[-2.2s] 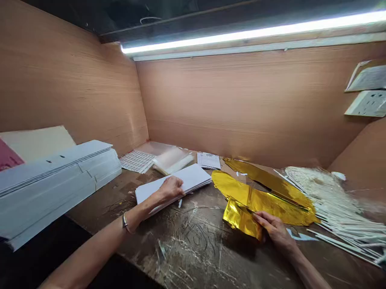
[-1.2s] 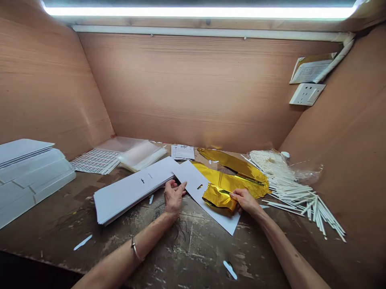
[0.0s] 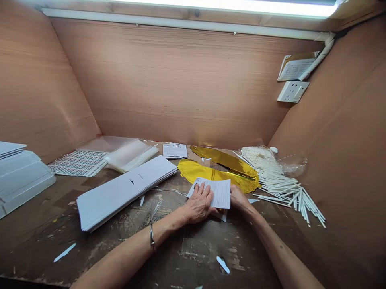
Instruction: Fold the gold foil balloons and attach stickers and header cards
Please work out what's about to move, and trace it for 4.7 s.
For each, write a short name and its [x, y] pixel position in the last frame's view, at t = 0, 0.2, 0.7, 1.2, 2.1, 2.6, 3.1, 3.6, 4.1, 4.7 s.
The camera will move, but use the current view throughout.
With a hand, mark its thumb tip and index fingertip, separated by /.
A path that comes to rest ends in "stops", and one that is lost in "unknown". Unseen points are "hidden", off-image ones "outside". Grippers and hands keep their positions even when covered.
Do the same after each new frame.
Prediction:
white printed header card: [213, 193] [212, 198] [209, 197] [215, 193] [203, 182] [202, 184] [198, 184] [194, 185] [217, 203] [212, 211]
clear plastic bag: [131, 153] [131, 153] [131, 153] [131, 153] [131, 153] [131, 153] [131, 153] [122, 146] [188, 175] [197, 182]
left hand: [216, 210]/[213, 194] [217, 226]/[213, 197] [203, 185]/[196, 180] [217, 197]/[215, 188] [154, 156]/[156, 157] [118, 157]/[112, 158] [114, 152]/[109, 154] [113, 145]/[114, 145] [188, 175]/[186, 176] [188, 179]/[188, 181]
right hand: [221, 193]/[219, 195] [227, 190]/[225, 192] [217, 196]/[217, 196] [223, 192]/[227, 181] [208, 185]/[206, 186] [208, 185]/[204, 188] unknown

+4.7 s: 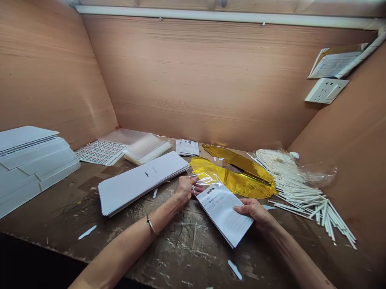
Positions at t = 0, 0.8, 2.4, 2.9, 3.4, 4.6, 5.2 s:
white printed header card: [224, 213] [220, 201] [223, 190] [220, 187] [217, 184] [216, 176] [215, 179]
clear plastic bag: [209, 181] [213, 177] [222, 190] [220, 189] [218, 188] [217, 180] [216, 183]
left hand: [201, 177]/[200, 179] [207, 178]/[203, 178] [216, 193]/[218, 190] unknown
right hand: [234, 209]/[230, 209] [230, 200]/[227, 201] [231, 197]/[225, 191] unknown

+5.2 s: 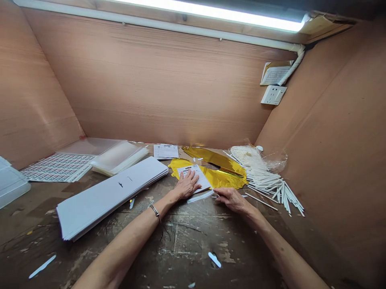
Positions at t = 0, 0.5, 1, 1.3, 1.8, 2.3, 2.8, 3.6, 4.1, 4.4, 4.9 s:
white printed header card: [195, 179] [194, 177] [194, 176] [192, 178] [192, 176] [192, 171] [195, 171] [197, 164] [195, 182] [193, 182] [194, 187]
clear plastic bag: [196, 182] [194, 181] [194, 179] [192, 180] [192, 178] [192, 173] [195, 173] [197, 167] [195, 183] [193, 183] [194, 188]
right hand: [218, 198]/[213, 195] [206, 186]/[207, 181] [211, 186]/[212, 176] [208, 192]/[209, 188] [194, 196]/[193, 197] [197, 191]/[196, 196] [196, 199]/[192, 204] [183, 218]/[174, 221] [215, 195]/[210, 191] [213, 192]/[210, 194] [212, 204]/[206, 203]

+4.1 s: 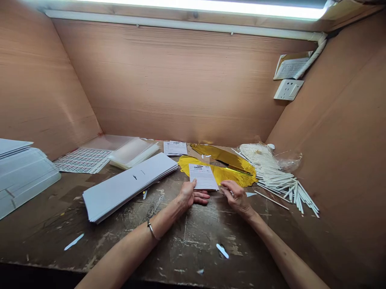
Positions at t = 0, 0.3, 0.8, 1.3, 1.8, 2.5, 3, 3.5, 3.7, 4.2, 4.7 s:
white printed header card: [203, 177] [202, 177] [203, 182] [204, 184] [204, 186] [207, 175] [182, 145] [174, 148] [173, 147] stops
clear plastic bag: [203, 178] [202, 178] [203, 182] [204, 185] [204, 186] [207, 175] [182, 145] [174, 148] [173, 147] stops
left hand: [196, 180]/[204, 186] [196, 183]/[203, 188] [196, 184]/[201, 196] [199, 196]/[200, 199] [199, 196]/[195, 193] [203, 181]/[199, 179] [179, 147]/[177, 147] [172, 148]/[169, 147] [172, 148]/[168, 147] [226, 174]/[222, 166] [232, 169]/[230, 158]
right hand: [223, 191]/[218, 187] [220, 189]/[218, 190] [220, 199]/[214, 198] [215, 198]/[215, 200] [216, 197]/[217, 192] [218, 182]/[220, 188] [188, 146]/[191, 151] unknown

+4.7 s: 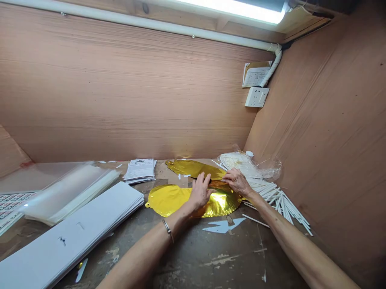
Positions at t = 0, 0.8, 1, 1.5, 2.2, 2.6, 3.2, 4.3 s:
gold foil balloon: [202, 201] [204, 200] [204, 195] [203, 191] [199, 189] [184, 166] [161, 150] [190, 252]
left hand: [215, 190]/[211, 176] [205, 178]/[207, 181] [199, 170]/[201, 173] [194, 167]/[196, 171] [196, 163]/[199, 166] [176, 162]/[177, 164] [154, 172]/[157, 173] [161, 190]/[162, 189]
right hand: [222, 180]/[222, 181] [228, 176]/[229, 177] [233, 177]/[232, 177] unknown

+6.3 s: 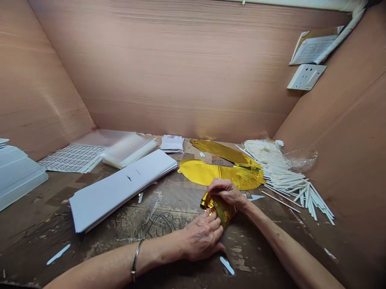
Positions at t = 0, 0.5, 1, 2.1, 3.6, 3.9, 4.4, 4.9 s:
gold foil balloon: [220, 208] [224, 218] [224, 203] [215, 209] [208, 201] [210, 206] [204, 200] [205, 197]
left hand: [228, 251]/[221, 234] [219, 235]/[223, 231] [220, 230]/[222, 227] [206, 222]/[210, 226] [198, 198]/[197, 197] [209, 195]/[206, 193] [191, 183]/[189, 181] [143, 189]/[142, 185]
right hand: [210, 193]/[208, 195] [205, 198]/[202, 192] [231, 234]/[220, 224] [232, 228]/[224, 229] [224, 209]/[215, 207] [223, 198]/[224, 205] [210, 196]/[216, 199] [214, 194]/[213, 196]

